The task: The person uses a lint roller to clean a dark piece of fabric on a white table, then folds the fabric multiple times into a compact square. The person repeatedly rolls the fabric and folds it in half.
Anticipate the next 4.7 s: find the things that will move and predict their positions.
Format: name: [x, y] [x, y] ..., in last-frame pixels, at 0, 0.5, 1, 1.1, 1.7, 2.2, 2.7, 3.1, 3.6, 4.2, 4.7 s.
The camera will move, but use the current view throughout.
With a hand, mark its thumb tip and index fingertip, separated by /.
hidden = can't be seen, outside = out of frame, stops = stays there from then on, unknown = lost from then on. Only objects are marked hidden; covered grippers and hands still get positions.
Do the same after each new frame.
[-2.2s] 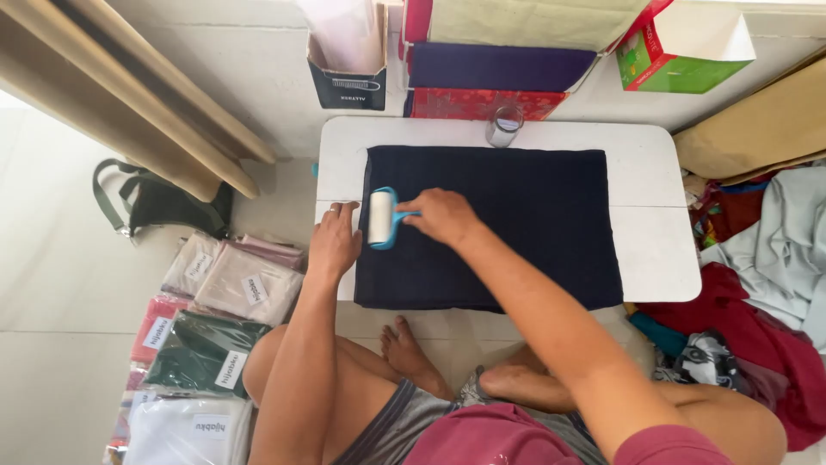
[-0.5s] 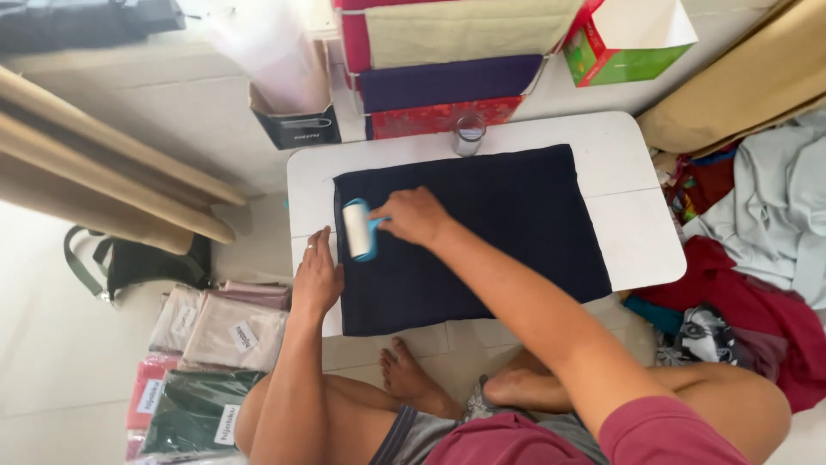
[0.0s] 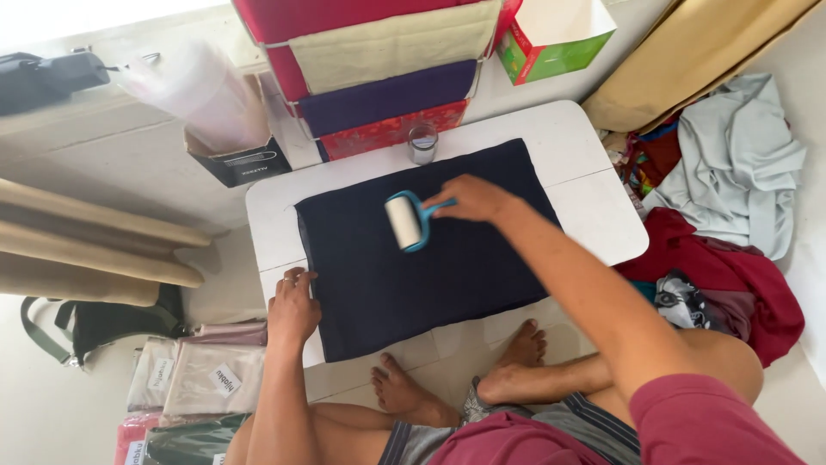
blue-handled lint roller: [414, 218] [519, 185] [352, 219] [320, 228] [408, 201] [537, 172] [536, 210] [521, 155] [572, 282] [488, 181] [506, 229]
left hand: [305, 304]/[315, 277] [314, 300]/[312, 278] [315, 298]/[312, 280] [315, 298]/[311, 280] [327, 297]/[319, 270] [328, 296]/[316, 268] [343, 303]/[326, 263] [345, 302]/[330, 264] [348, 302]/[330, 265] [358, 318]/[340, 268] [363, 322]/[342, 270]
right hand: [434, 215]/[424, 208] [539, 182]/[531, 173] [368, 213]/[356, 209] [333, 222]/[323, 218] [430, 200]/[418, 190] [556, 172]/[549, 160] [549, 229]/[549, 212] [534, 169]/[532, 154] [587, 310]/[583, 285] [497, 201]/[496, 183] [513, 255]/[513, 234]

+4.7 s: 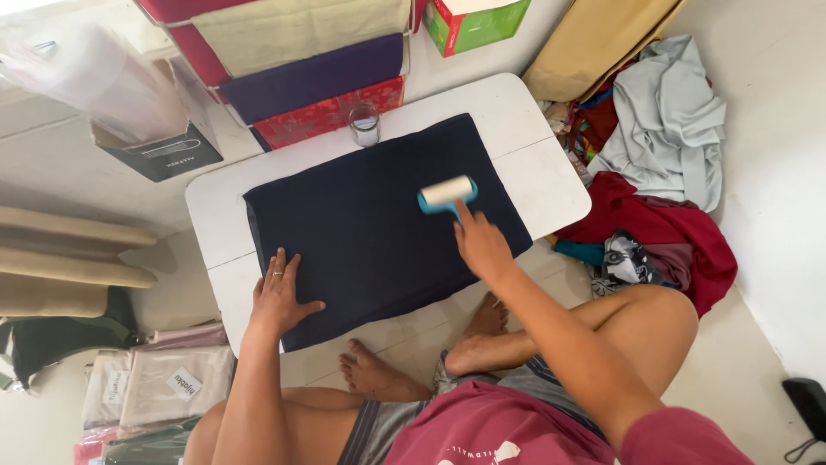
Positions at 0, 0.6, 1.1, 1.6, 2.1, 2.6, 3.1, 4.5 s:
blue-handled lint roller: [450, 200] [441, 247] [393, 158] [450, 288] [378, 200] [374, 201] [403, 302] [342, 263]
left hand: [322, 307]/[296, 258] [322, 313]/[296, 257] [319, 316]/[294, 259] [301, 322]/[281, 262] [302, 326]/[282, 264] [302, 326]/[282, 264] [296, 323]/[273, 264] [297, 321]/[274, 263]
right hand: [459, 225]/[459, 205] [451, 274]/[448, 252] [398, 182]/[398, 161] [456, 320]/[451, 293] [381, 224]/[379, 206] [373, 231]/[373, 208] [403, 332]/[400, 310] [339, 294]/[340, 271]

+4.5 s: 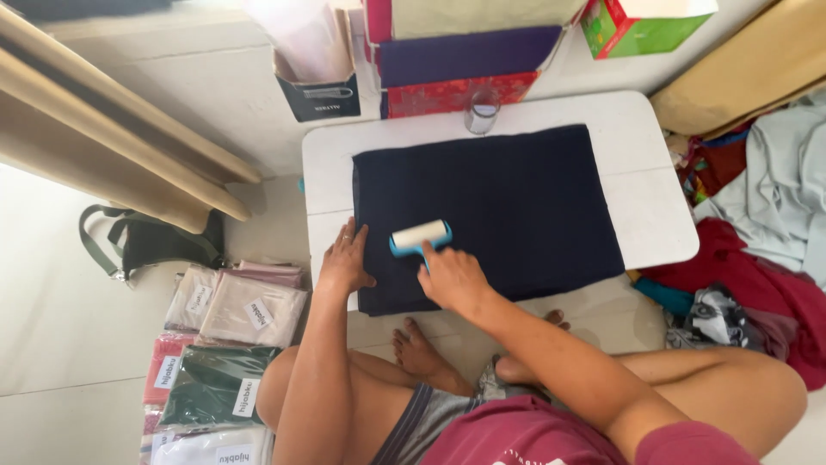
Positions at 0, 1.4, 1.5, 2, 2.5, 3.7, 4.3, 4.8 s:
blue-handled lint roller: [422, 243] [379, 177] [376, 157] [381, 275] [510, 173] [679, 23] stops
left hand: [371, 286]/[363, 227] [333, 238]/[332, 210] [332, 238]/[331, 211] [332, 227]/[333, 197] [383, 258]/[383, 234] [366, 189]/[375, 159] [369, 176]/[386, 146] [363, 176]/[373, 156]
right hand: [425, 271]/[428, 250] [376, 205]/[385, 182] [372, 181]/[379, 160] [378, 313]/[385, 277] [542, 197]/[532, 172] [565, 168]/[552, 133] [559, 152]/[546, 130] [587, 158]/[580, 147]

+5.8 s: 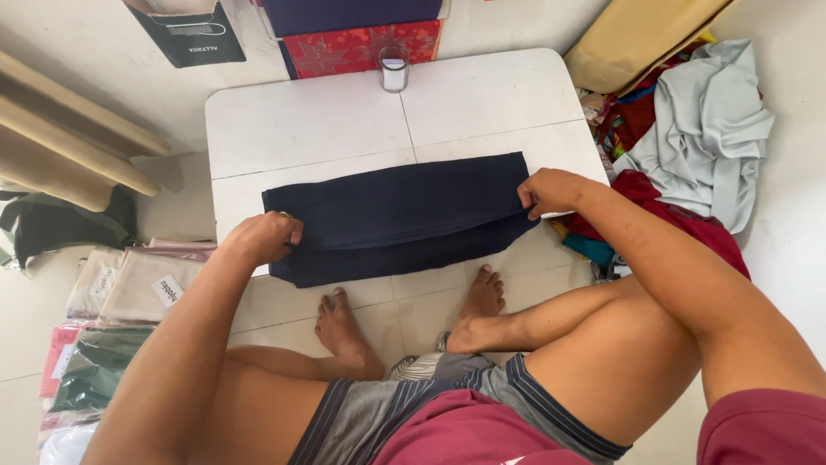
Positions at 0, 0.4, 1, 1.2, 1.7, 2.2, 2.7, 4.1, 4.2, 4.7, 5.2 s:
dark navy fabric: [404, 220] [401, 217] [401, 220] [403, 222] [404, 216] [401, 182] [396, 180] [400, 193] stops
left hand: [285, 251]/[294, 241] [279, 271]/[290, 256] [283, 199]/[283, 175] [281, 206]/[283, 189] [274, 192]/[272, 183] [267, 124]/[265, 119] [320, 152]/[306, 121] [327, 179]/[308, 140] [328, 179]/[310, 139] [347, 138]/[345, 110] [313, 178]/[307, 151]
right hand: [532, 220]/[528, 208] [532, 228]/[525, 217] [507, 164]/[491, 141] [505, 167]/[489, 148] [509, 152]/[506, 143] [502, 80]/[503, 77] [454, 127]/[458, 91] [455, 144]/[458, 108] [456, 144]/[459, 107] outside [485, 24]/outside

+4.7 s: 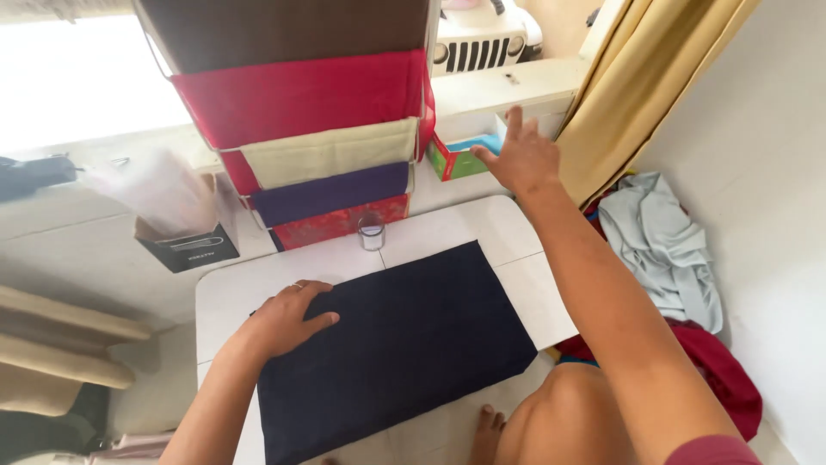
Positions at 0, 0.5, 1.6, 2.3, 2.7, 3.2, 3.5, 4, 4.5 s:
blue-handled lint roller: [478, 143] [400, 199] [409, 268] [382, 275] [402, 266] [427, 251] [432, 246] [436, 253] [327, 290]
left hand: [332, 316]/[327, 289] [298, 349]/[291, 321] [310, 334]/[279, 303] [306, 336]/[283, 296] [297, 350]/[288, 312] [298, 350]/[289, 312] [297, 350]/[287, 311] [286, 336]/[273, 309] [270, 336]/[262, 317]
right hand: [478, 147]/[510, 117] [438, 218]/[428, 192] [434, 282]/[434, 262] [403, 276]/[407, 266] [420, 259]/[413, 250] [446, 246]/[437, 238] [451, 237]/[438, 231] [455, 244]/[444, 238] [347, 281]/[333, 274]

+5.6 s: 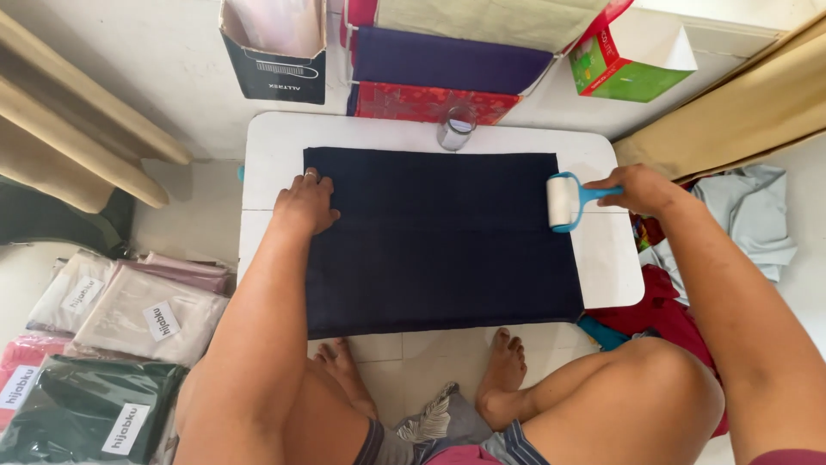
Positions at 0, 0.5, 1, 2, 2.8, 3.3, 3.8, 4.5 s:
blue-handled lint roller: [573, 200] [403, 212] [382, 219] [450, 251] [478, 262] [577, 265] [365, 284] [489, 281]
left hand: [333, 214]/[325, 191] [309, 192]/[323, 168] [325, 214]/[331, 190] [310, 210]/[329, 193] [311, 265]/[319, 210] [308, 265]/[316, 211] [291, 243]/[302, 201] [313, 283]/[320, 229]
right hand: [601, 203]/[588, 187] [429, 213]/[413, 199] [410, 230]/[396, 210] [477, 254]/[459, 239] [505, 270]/[489, 252] [606, 273]/[592, 257] [393, 290]/[374, 274] [518, 291]/[500, 271]

